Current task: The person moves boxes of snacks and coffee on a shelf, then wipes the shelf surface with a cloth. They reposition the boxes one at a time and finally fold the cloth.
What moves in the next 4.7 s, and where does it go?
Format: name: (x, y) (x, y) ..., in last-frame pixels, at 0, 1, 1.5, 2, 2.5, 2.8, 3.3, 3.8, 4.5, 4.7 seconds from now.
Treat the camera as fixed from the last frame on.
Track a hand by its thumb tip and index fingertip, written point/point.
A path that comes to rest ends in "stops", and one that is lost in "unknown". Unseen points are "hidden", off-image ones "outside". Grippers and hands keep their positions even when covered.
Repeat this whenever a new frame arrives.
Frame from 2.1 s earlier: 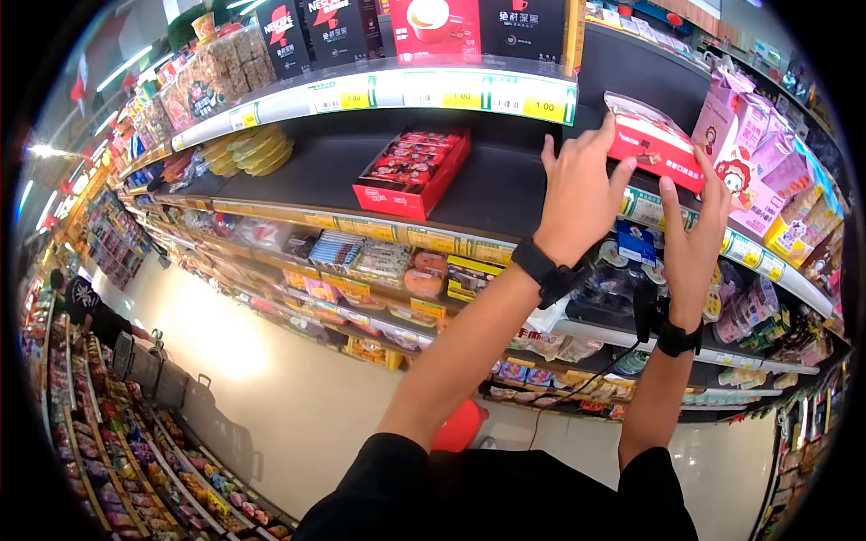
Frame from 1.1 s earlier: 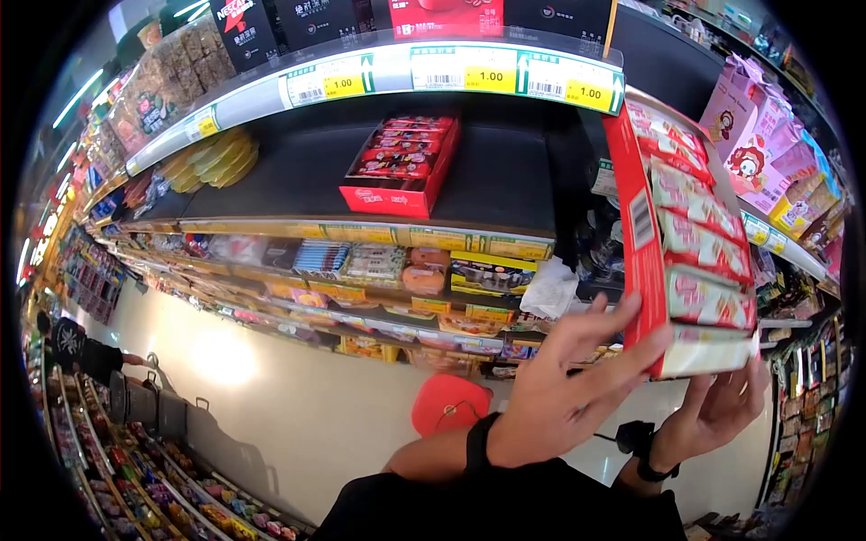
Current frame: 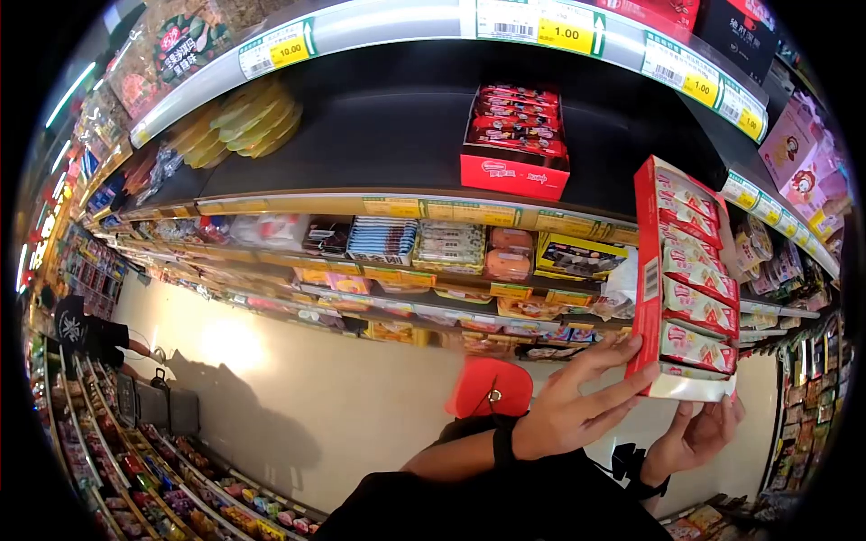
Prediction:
red display box of white-wrapped wafers: (687, 277) (609, 164) (601, 155) (602, 156) (600, 157) (598, 156) (535, 137) (454, 132) (391, 131) (390, 132)
red display box of dark red wafers: (516, 141) (517, 133) (519, 133) (518, 134) (520, 137) (514, 136) (438, 132) (359, 138) (312, 139) (309, 141)
left hand: (629, 399)/(651, 365) (555, 201)/(549, 157) (532, 194)/(521, 149) (521, 193)/(520, 155) (526, 193)/(523, 154) (516, 192)/(508, 152) (438, 187)/(423, 152) (348, 180)/(335, 155) (292, 180)/(281, 156) (294, 182)/(280, 156)
right hand: (691, 402)/(727, 393) (603, 240)/(654, 199) (599, 224)/(640, 188) (605, 228)/(645, 193) (608, 229)/(644, 193) (619, 216)/(631, 188) (543, 204)/(561, 166) (447, 203)/(460, 153) (398, 216)/(391, 159) (390, 208)/(395, 159)

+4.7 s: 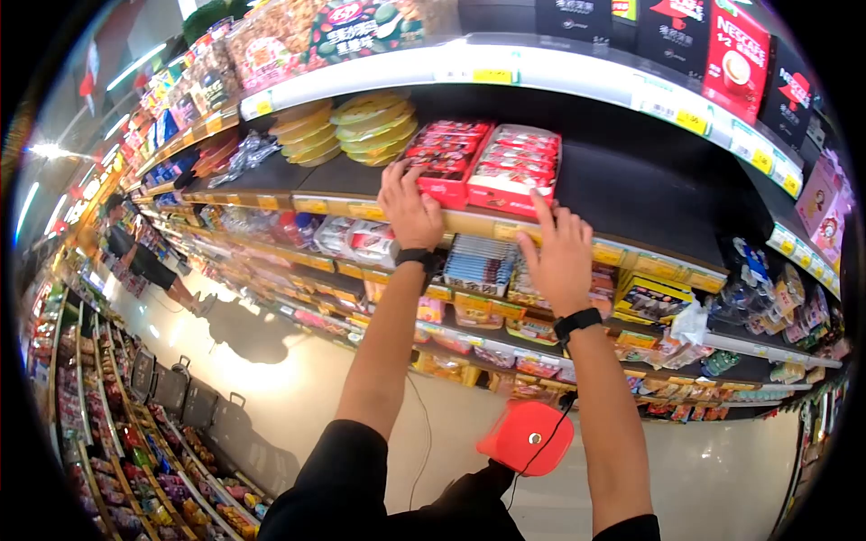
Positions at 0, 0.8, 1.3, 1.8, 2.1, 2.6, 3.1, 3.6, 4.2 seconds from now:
red display box of white-wrapped wafers: (516, 168) (513, 168) (510, 162) (509, 164) (513, 162) (544, 168) stops
red display box of dark red wafers: (442, 160) (442, 161) (438, 156) (438, 157) (442, 157) (466, 149) stops
left hand: (429, 193)/(419, 166) (430, 194)/(419, 164) (428, 196)/(421, 169) (427, 194)/(422, 170) (427, 194)/(421, 171) (443, 168)/(444, 160) (638, 31)/(638, 13) (643, 60)/(642, 35) (631, 50)/(636, 25)
right hand: (524, 233)/(537, 191) (525, 219)/(538, 192) (522, 212)/(535, 194) (519, 208)/(532, 191) (523, 223)/(539, 196) (690, 147)/(702, 136) (708, 78)/(713, 68) (709, 95)/(717, 79) (705, 102)/(714, 74)

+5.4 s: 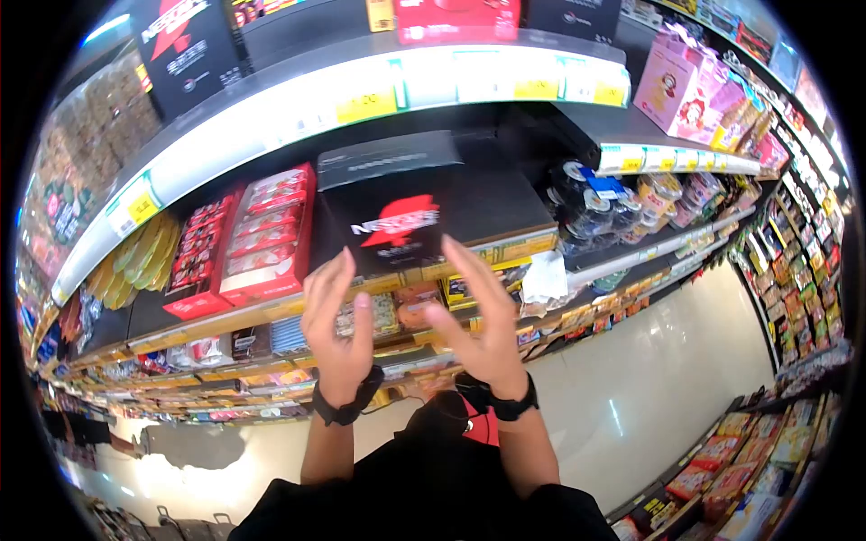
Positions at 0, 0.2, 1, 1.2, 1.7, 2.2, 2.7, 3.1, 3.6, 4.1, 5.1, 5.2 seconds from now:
black Nescafe box: (392, 210) (350, 212) (354, 214) (351, 212) (351, 212) (351, 212) (351, 212) (351, 212) (351, 212) (351, 212) (332, 221) (332, 221)
black Nescafe box: (187, 47) (187, 47) (187, 47) (187, 47) (179, 29) hidden (537, 239) (541, 194) (467, 177) (452, 170) (316, 159) (316, 159)
left hand: (362, 295)/(351, 256) (347, 291)/(327, 253) (354, 291)/(328, 262) (308, 280)/(303, 257) (130, 89)/(114, 70) (93, 186)/(71, 142) (479, 352)/(463, 276) (503, 279)/(481, 210) (462, 264)/(429, 212) (305, 253)/(276, 213) (326, 236)/(299, 201) (326, 239)/(290, 204)
right hand: (431, 308)/(448, 242) (390, 304)/(414, 238) (380, 292)/(407, 232) (382, 281)/(403, 223) (166, 100)/outside (121, 190)/(155, 11) (531, 298)/(563, 262) (554, 261)/(565, 216) (492, 227)/(503, 191) (475, 223)/(484, 180) (387, 226)/(384, 193) (383, 228)/(383, 195)

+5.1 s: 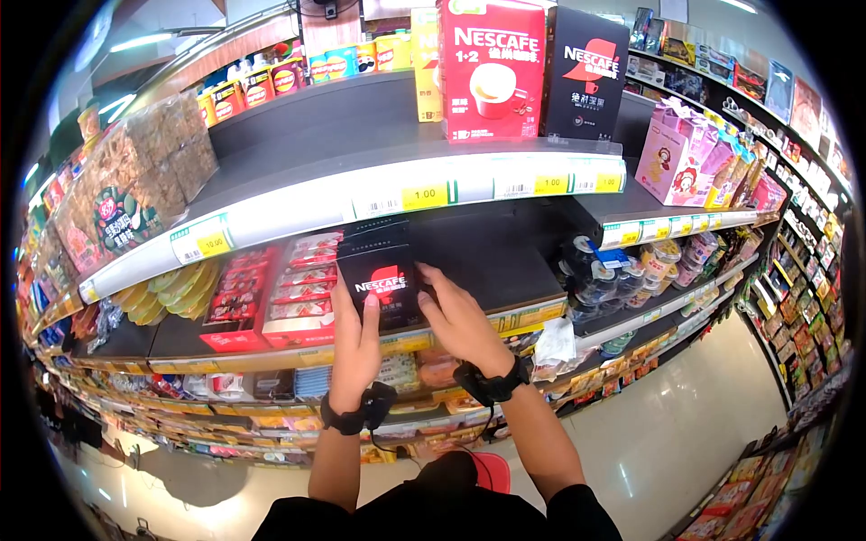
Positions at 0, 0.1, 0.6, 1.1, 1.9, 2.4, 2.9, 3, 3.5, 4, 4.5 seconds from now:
red Nescafe 1+2 box: (492, 69) (492, 69) (492, 69) (487, 69) (417, 33) (610, 348) (496, 263) (484, 261) stops
left hand: (373, 296)/(349, 263) (372, 299)/(340, 264) (347, 200)/(362, 133) (488, 89)/(452, 53) (389, 50)/(352, 11) (516, 364)/(536, 326) (471, 310)/(441, 261) (469, 310)/(433, 264) (491, 318)/(435, 265) (531, 271)/(519, 219) (591, 110)/(530, 77)
right hand: (425, 292)/(423, 263) (422, 293)/(421, 265) (546, 189)/(553, 167) (483, 136)/(541, 90) (432, 143)/(505, 44) (570, 369)/(600, 338) (494, 301)/(520, 266) (489, 299)/(515, 262) (491, 295)/(514, 255) (635, 223)/(626, 204) (589, 136)/(615, 108)

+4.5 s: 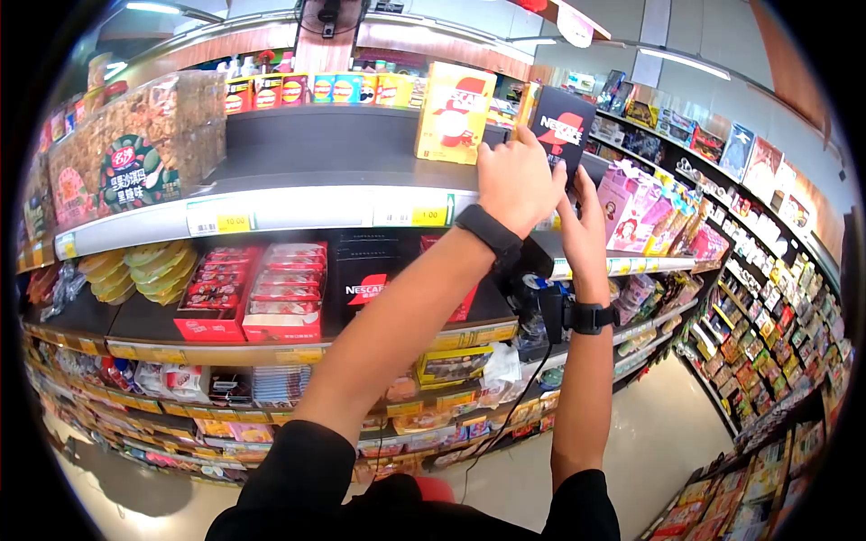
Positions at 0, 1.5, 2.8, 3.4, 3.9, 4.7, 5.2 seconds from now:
black Nescafe box: (559, 131) (353, 297) (360, 286) stops
yellow Nescafe box: (528, 108) (528, 108) (528, 108) (528, 108) (536, 174) (549, 318) (528, 274)
left hand: (559, 168)/(516, 137) (350, 319)/(322, 292) (373, 302)/(330, 263) (364, 297)/(328, 249) (357, 303)/(343, 267) (511, 379)/(497, 315) (513, 331)/(483, 288)
right hand: (554, 187)/(575, 167) (383, 329)/(398, 305) (373, 314)/(398, 265) (579, 218)/(580, 204) (550, 161)/(556, 142) (546, 343)/(560, 321) (529, 303)/(546, 289)

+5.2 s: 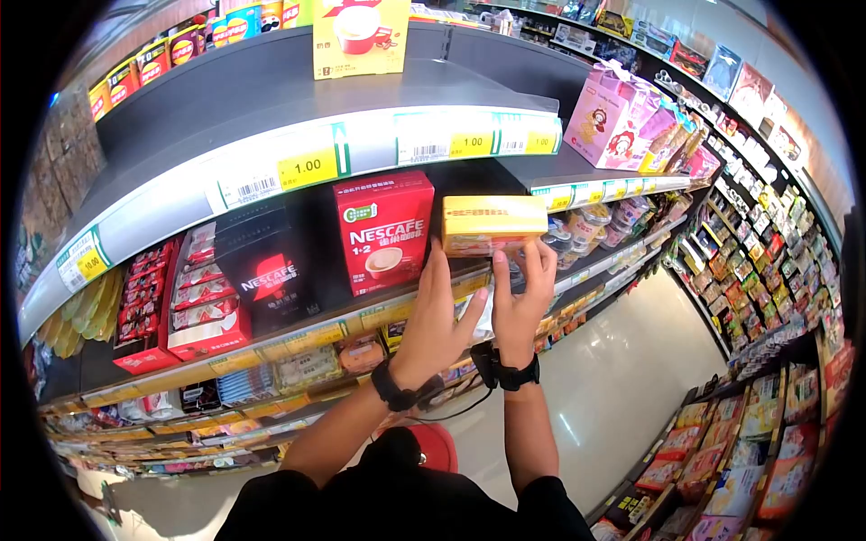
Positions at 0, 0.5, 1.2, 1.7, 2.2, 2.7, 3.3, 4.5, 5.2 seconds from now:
red Nescafe 1+2 box: (384, 231) (384, 231) (384, 231) (403, 192) (378, 208) (376, 210) (377, 206) (379, 248) (367, 232)
yellow Nescafe box: (494, 225) (481, 219) (466, 210) (455, 220) (455, 220) (455, 220) (455, 220) hidden hidden
yellow Nescafe box: (360, 35) (360, 35) (360, 35) (360, 35) (360, 35) (370, 7) (582, 281) (459, 226) (451, 216)
left hand: (484, 294)/(437, 238) (490, 290)/(429, 239) (462, 287)/(446, 213) (399, 217)/(412, 171) (421, 225)/(425, 171) (419, 226)/(424, 170) (420, 222)/(427, 174) (419, 211)/(406, 176) (424, 216)/(404, 175)
right hand: (501, 253)/(523, 232) (486, 249)/(507, 222) (469, 247)/(491, 227) (488, 248)/(504, 233) outside outside (653, 292)/(720, 224) (486, 206)/(481, 162) (458, 231)/(439, 161)

